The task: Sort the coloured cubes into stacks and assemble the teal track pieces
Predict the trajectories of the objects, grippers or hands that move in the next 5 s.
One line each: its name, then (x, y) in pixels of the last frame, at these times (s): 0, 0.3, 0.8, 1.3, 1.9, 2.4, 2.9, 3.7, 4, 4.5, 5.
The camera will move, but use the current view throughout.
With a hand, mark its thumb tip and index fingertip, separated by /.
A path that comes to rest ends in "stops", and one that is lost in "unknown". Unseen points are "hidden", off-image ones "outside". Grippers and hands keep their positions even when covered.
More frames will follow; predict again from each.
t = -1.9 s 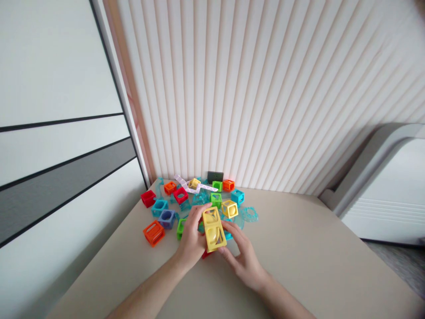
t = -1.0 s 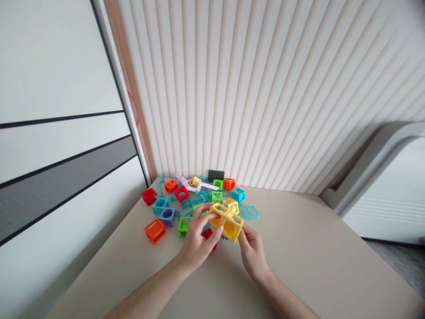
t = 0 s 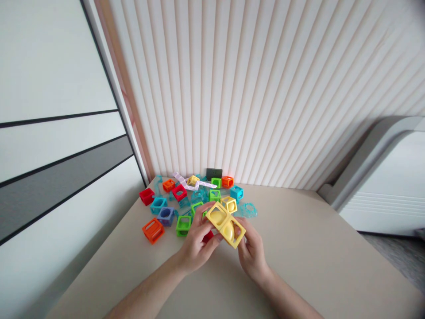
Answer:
yellow double-cube block: (226, 224) (228, 231) (228, 230) (229, 231) (228, 229) (227, 229) (205, 203) (209, 205) (206, 203) stops
yellow cube: (230, 205) (230, 205) (230, 205) (230, 205) (230, 205) (230, 205) (230, 205) (235, 203) (244, 208) (239, 221) (239, 219)
left hand: (220, 234)/(225, 221) (222, 237)/(227, 236) (222, 238)/(228, 237) (224, 238)/(230, 238) (223, 237)/(229, 238) (221, 234)/(227, 233) (204, 211)/(205, 207) (207, 214)/(210, 211) (205, 211)/(206, 209) (206, 212)/(206, 212) (204, 211)/(204, 205)
right hand: (235, 230)/(227, 220) (237, 230)/(229, 225) (236, 229)/(230, 225) (235, 231)/(232, 222) (235, 228)/(231, 218) (236, 227)/(231, 215) (226, 211)/(235, 197) (234, 209)/(237, 193) (249, 215)/(253, 197) (250, 219)/(243, 203) (243, 218)/(236, 210)

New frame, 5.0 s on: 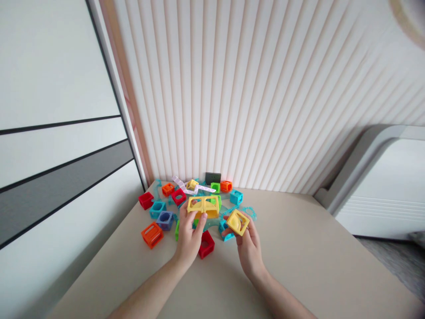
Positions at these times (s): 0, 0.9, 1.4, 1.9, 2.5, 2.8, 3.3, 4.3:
yellow double-cube block: (204, 206) (206, 210) (209, 208) (217, 210) (219, 210) (223, 212) (224, 219) (213, 221)
yellow cube: (238, 222) (232, 223) (224, 229) (230, 227) (232, 227) (243, 226) (244, 228) (241, 233)
left hand: (203, 214)/(204, 209) (205, 216)/(205, 215) (208, 218)/(209, 219) (213, 232)/(219, 218) (209, 228)/(220, 217) (210, 236)/(213, 223) (211, 227)/(213, 215) (210, 220)/(211, 210)
right hand: (241, 222)/(234, 214) (242, 227)/(236, 214) (223, 245)/(228, 227) (227, 242)/(227, 234) (231, 241)/(233, 226) (239, 239)/(241, 231) (242, 242)/(242, 239) (240, 247)/(240, 244)

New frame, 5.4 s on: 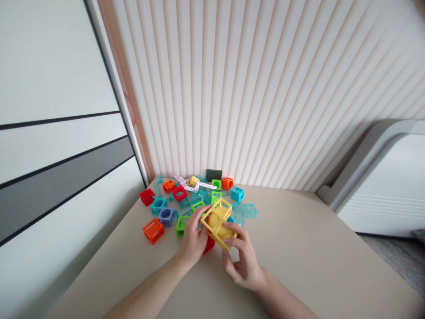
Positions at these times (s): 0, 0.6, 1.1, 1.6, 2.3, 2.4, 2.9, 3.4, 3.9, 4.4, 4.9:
yellow double-cube block: (216, 215) (213, 211) (212, 211) (211, 217) (221, 230) (221, 230) (224, 220) (237, 213) (234, 214) (232, 214) (219, 208)
yellow cube: (226, 236) (224, 229) (224, 230) (213, 240) (214, 252) (214, 251) (227, 243) (237, 235) (226, 234) (224, 233) (212, 229)
left hand: (209, 218)/(213, 208) (201, 216)/(207, 205) (198, 218)/(206, 207) (202, 216)/(203, 209) (208, 217)/(209, 214) (208, 217)/(209, 214) (209, 218)/(214, 212) (216, 225)/(218, 209) (220, 225)/(220, 211) (219, 223)/(217, 209) (209, 219)/(209, 204)
right hand: (227, 253)/(225, 243) (225, 242)/(226, 227) (224, 244)/(225, 231) (228, 242)/(232, 218) (222, 239)/(228, 208) (221, 240)/(229, 208) (230, 228)/(231, 208) (241, 217)/(237, 211) (235, 225)/(234, 210) (234, 222)/(237, 208) unknown

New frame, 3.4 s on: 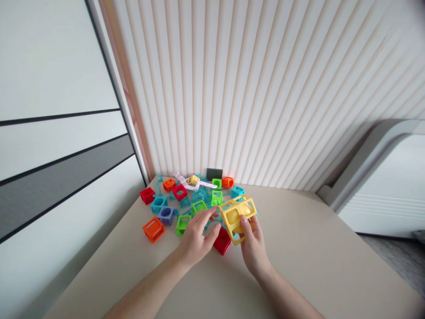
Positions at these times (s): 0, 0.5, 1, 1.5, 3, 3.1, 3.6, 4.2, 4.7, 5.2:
yellow double-cube block: (238, 212) (235, 213) (233, 213) (219, 207) (214, 207) (214, 205) (210, 198) (216, 201) (216, 201) (213, 199)
yellow cube: (237, 234) (226, 233) (225, 233) (212, 228) (208, 228) (209, 226) (210, 216) stops
yellow cube: (194, 181) (194, 181) (194, 181) (194, 181) (217, 166) (232, 174) (244, 210) (236, 219) (234, 219) (232, 221)
left hand: (217, 224)/(219, 208) (220, 224)/(220, 210) (220, 222)/(218, 208) (210, 218)/(209, 203) (203, 218)/(202, 202) (203, 215)/(202, 201) (205, 208)/(201, 198) (210, 213)/(205, 201) (211, 214)/(204, 199) (208, 212)/(201, 198)
right hand: (242, 216)/(238, 210) (236, 224)/(235, 209) (234, 221)/(237, 207) unknown

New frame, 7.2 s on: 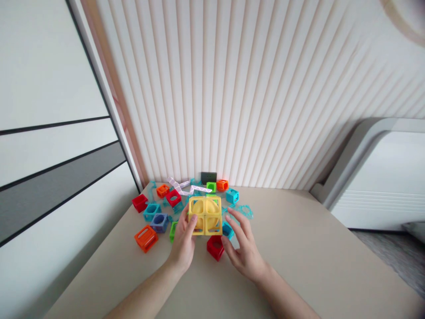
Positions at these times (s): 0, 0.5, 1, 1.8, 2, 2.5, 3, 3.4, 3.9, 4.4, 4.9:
yellow double-cube block: (205, 206) (212, 213) (210, 217) (213, 215) (213, 215) (212, 212) (214, 211) (215, 211) (217, 208) (224, 213) (231, 211)
yellow cube: (197, 225) (204, 233) (202, 238) (206, 235) (206, 235) (205, 233) (207, 230) (208, 230) (209, 226) (213, 227) (221, 227)
yellow cube: (214, 225) (221, 231) (219, 238) (222, 233) (222, 233) (222, 230) (223, 229) (224, 229) (225, 225) (226, 224) (238, 233)
left hand: (196, 214)/(195, 202) (209, 225)/(206, 209) (211, 227)/(205, 212) (217, 231)/(210, 211) (218, 230)/(210, 211) (208, 223)/(209, 208) (199, 212)/(210, 211) (201, 214)/(206, 215) (203, 214)/(210, 212) (216, 232)/(214, 210) (207, 229)/(217, 226)
right hand: (226, 235)/(225, 217) (228, 223)/(225, 210) (227, 227)/(226, 212) (229, 221)/(228, 211) (229, 222)/(227, 211) (229, 222)/(225, 210) (229, 222)/(224, 213) (231, 222)/(225, 215) (232, 219)/(227, 213) (220, 234)/(231, 204) (246, 218)/(226, 217)

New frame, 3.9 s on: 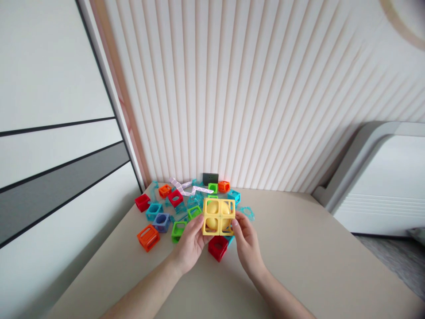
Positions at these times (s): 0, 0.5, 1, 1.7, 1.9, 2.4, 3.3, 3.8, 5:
yellow double-cube block: (219, 208) (226, 213) (233, 212) (235, 211) (224, 214) (215, 211) (216, 226) (215, 228) (275, 185)
yellow cube: (211, 226) (215, 227) (223, 228) (226, 227) (225, 229) (215, 234) (208, 235) (207, 237) (267, 192)
yellow cube: (227, 226) (228, 225) (240, 234) (242, 236) (228, 239) (228, 223) (226, 230) (225, 231) (280, 194)
left hand: (205, 214)/(212, 212) (218, 232)/(216, 210) (210, 229)/(219, 226) (212, 227)/(211, 212) (209, 229)/(214, 213) (205, 218)/(207, 210) (202, 224)/(212, 218) (201, 224)/(211, 218) (213, 232)/(221, 230)
right hand: (234, 220)/(229, 214) (222, 234)/(233, 205) (248, 218)/(228, 218) (251, 220)/(234, 211) (234, 231)/(233, 212) (226, 235)/(228, 215) (227, 235)/(232, 220) (227, 236)/(232, 222) (266, 192)/(289, 184)

